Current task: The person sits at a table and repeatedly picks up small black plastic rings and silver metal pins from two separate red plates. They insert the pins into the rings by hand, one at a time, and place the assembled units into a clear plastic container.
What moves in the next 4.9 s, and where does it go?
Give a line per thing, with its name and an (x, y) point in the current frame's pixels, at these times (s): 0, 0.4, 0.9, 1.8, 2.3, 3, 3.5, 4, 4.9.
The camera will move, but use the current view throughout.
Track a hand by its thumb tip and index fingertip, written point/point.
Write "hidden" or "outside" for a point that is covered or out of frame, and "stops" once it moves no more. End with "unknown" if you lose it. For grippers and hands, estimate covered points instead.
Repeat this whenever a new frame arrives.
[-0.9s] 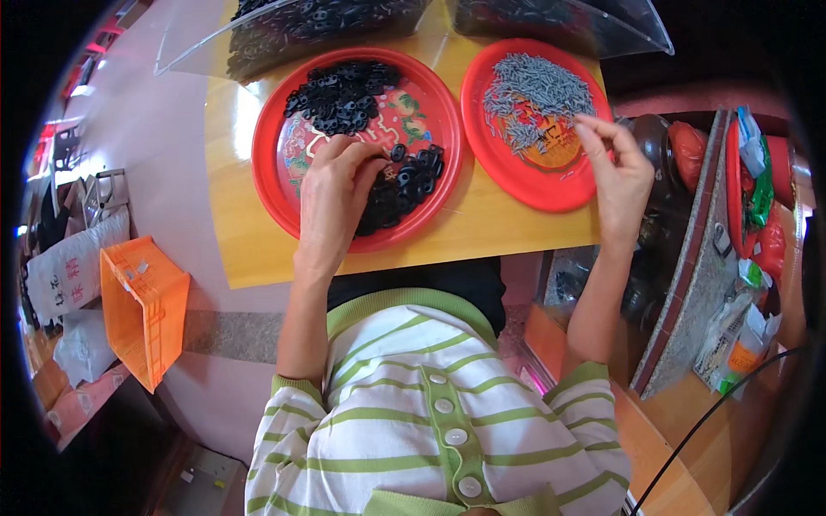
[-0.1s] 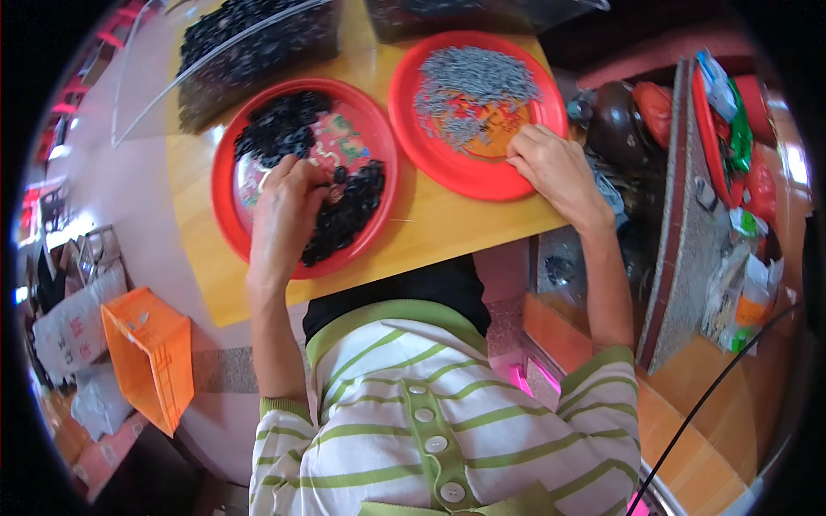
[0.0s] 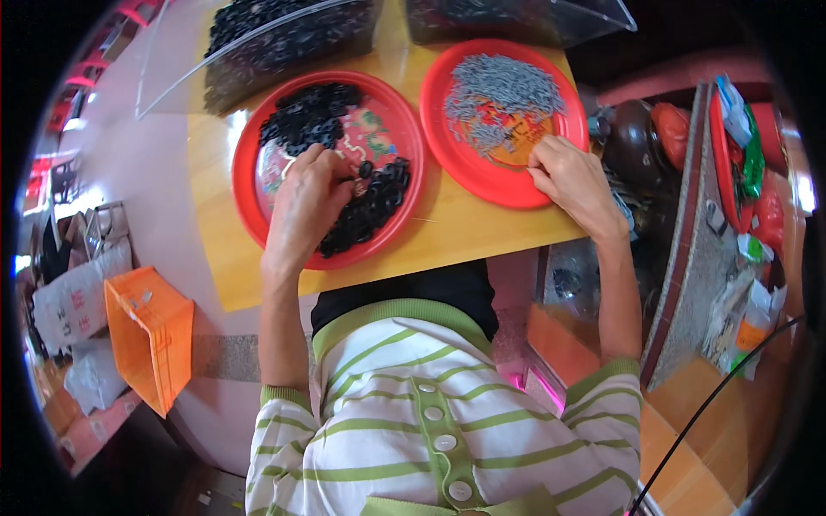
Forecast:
black plastic ring: hidden (333, 178) (361, 194) (358, 197) (361, 196) (359, 196) (349, 211) (341, 206) (342, 177)
silver metal pin: hidden (529, 164) (386, 183) (363, 193) (363, 194) (363, 196) hidden hidden hidden
left hand: (347, 185)/(344, 176) (328, 182)/(326, 168) (350, 201)/(359, 191) (346, 203)/(358, 194) (352, 201)/(365, 192) (351, 201)/(362, 191) (340, 215)/(349, 207) (338, 212)/(342, 207) (343, 181)/(347, 177)
right hand: (539, 171)/(546, 167) (534, 166)/(537, 161) (402, 189)/(398, 176) (380, 190)/(372, 182) (382, 192)/(375, 186) (376, 190)/(372, 190) (377, 197)/(368, 185) (374, 179)/(374, 158) (388, 155)/(386, 142)

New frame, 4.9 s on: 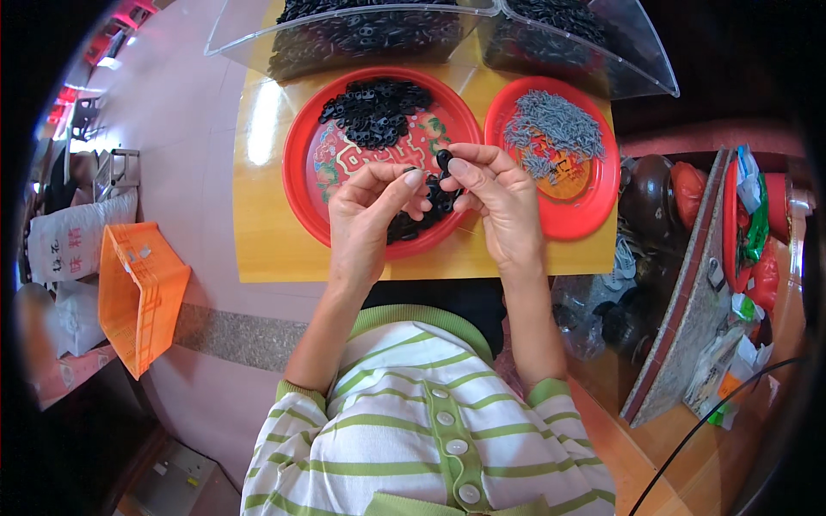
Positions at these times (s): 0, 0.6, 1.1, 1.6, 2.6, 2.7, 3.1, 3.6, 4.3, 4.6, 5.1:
black plastic ring: (410, 172) (416, 174) (423, 174) (424, 176) (424, 174) (425, 172) (432, 177) (435, 179) (440, 182) (448, 188) (446, 195)
black plastic ring: (444, 160) (438, 168) (437, 172) (437, 171) (428, 171) (428, 169) (436, 175) (440, 173) (444, 180) (451, 187) (447, 194)
left hand: (413, 176)/(413, 173) (419, 181)/(416, 170) (415, 179)/(421, 167) (417, 181)/(423, 174) (406, 174)/(414, 171) (402, 172)/(414, 172) (411, 177)/(422, 181) (421, 184)/(430, 177) (420, 179)/(435, 177) (431, 191)/(435, 168) (434, 208)/(432, 176)
right hand: (460, 163)/(456, 151) (452, 176)/(447, 157) (452, 180)/(446, 158) (455, 179)/(449, 162) (428, 193)/(434, 162) (425, 194)/(435, 159) (437, 195)/(446, 159) (461, 177)/(453, 165) (444, 197)/(453, 168) (449, 209)/(458, 183) (454, 213)/(459, 182)

